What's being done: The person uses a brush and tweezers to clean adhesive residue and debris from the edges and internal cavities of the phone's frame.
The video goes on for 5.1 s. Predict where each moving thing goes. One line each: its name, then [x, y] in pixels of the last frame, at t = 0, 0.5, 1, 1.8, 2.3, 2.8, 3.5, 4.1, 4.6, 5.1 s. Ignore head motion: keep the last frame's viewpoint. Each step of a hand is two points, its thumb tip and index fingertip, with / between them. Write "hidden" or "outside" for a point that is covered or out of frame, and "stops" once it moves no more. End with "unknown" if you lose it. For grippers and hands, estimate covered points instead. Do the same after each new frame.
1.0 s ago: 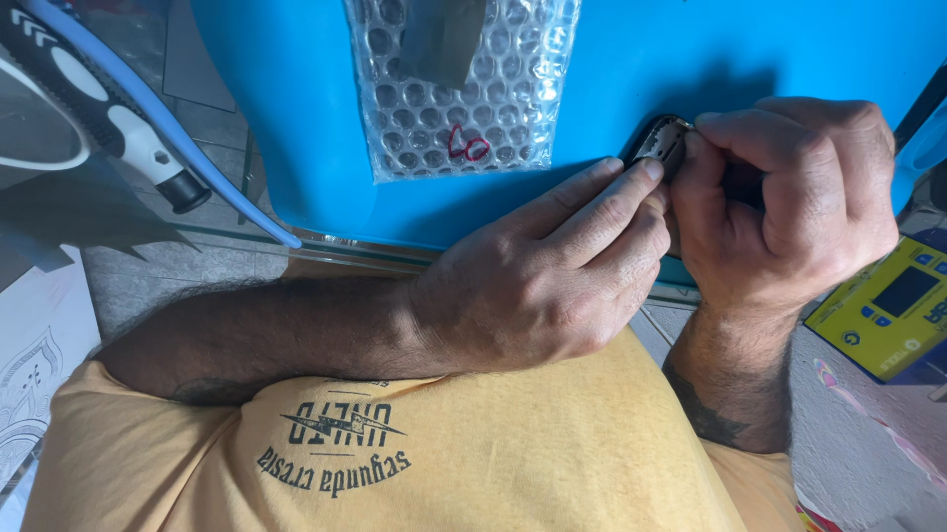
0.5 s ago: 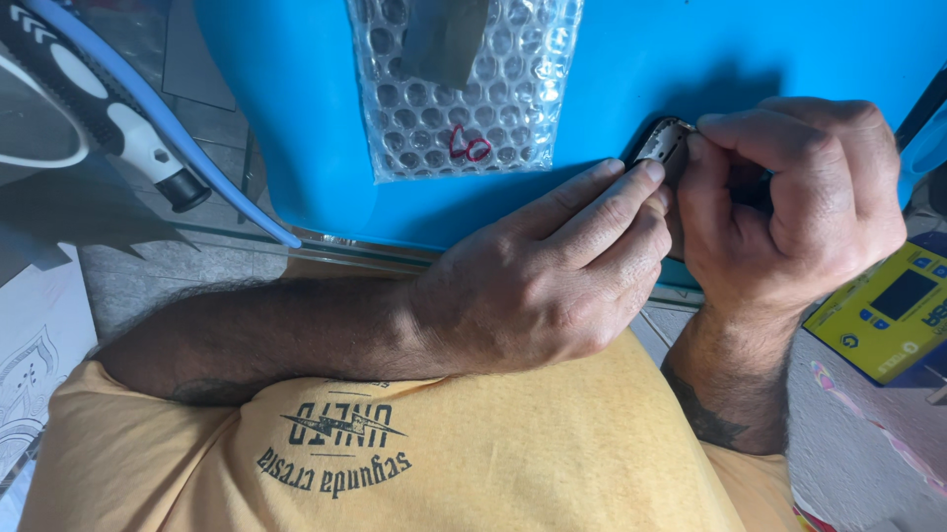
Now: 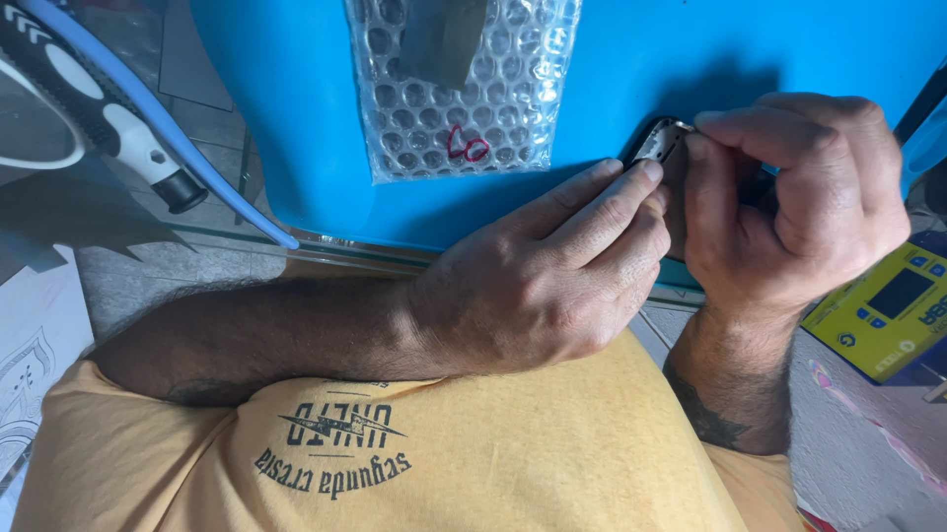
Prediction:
small thin metal tool: [685, 127] [689, 126] [668, 124] [690, 126] [780, 140] [804, 181] [772, 154] [780, 157] [771, 156] [686, 115]
phone frame: [682, 182] [682, 180] [675, 182] [681, 178] [719, 204] [711, 221] [711, 221] [711, 221] [711, 221] [677, 190]
left hand: [655, 265]/[662, 213] [653, 258]/[648, 222] [658, 259]/[663, 211] [653, 256]/[650, 221] [652, 183]/[666, 178] [676, 136]/[682, 168] [643, 85]/[656, 114] [619, 80]/[656, 105] [645, 243]/[620, 270] [628, 254]/[657, 212]
right hand: [714, 117]/[717, 132] [725, 115]/[718, 135] [704, 109]/[694, 134] [715, 122]/[720, 134] [802, 154]/[805, 149] [830, 200]/[817, 184] [791, 170]/[787, 164] [798, 169]/[794, 167] [791, 170]/[785, 165] [718, 116]/[723, 139]

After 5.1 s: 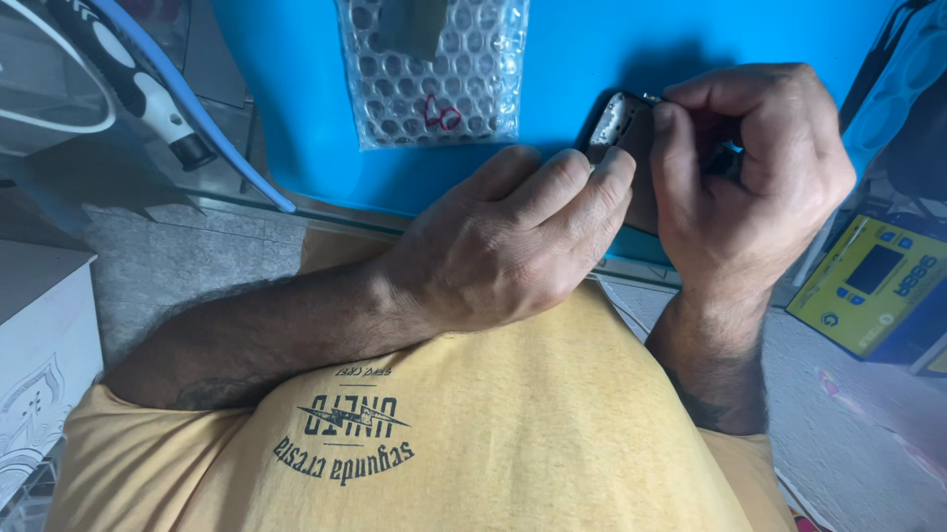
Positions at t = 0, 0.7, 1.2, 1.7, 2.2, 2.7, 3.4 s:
small thin metal tool: [651, 98] [635, 102] [622, 100] [627, 96] [624, 98] [627, 98] [617, 103]
phone frame: [647, 163] [632, 159] [629, 159] stops
left hand: [603, 217]/[629, 182] [618, 195]/[606, 152] [611, 197]/[601, 184] [613, 193]/[604, 181] [612, 192]/[600, 183] stops
right hand: [680, 97]/[685, 116] [660, 100]/[665, 116] [652, 87]/[646, 101] [660, 88]/[653, 102] [660, 88]/[651, 104] [659, 89]/[656, 106] [655, 93]/[646, 107]

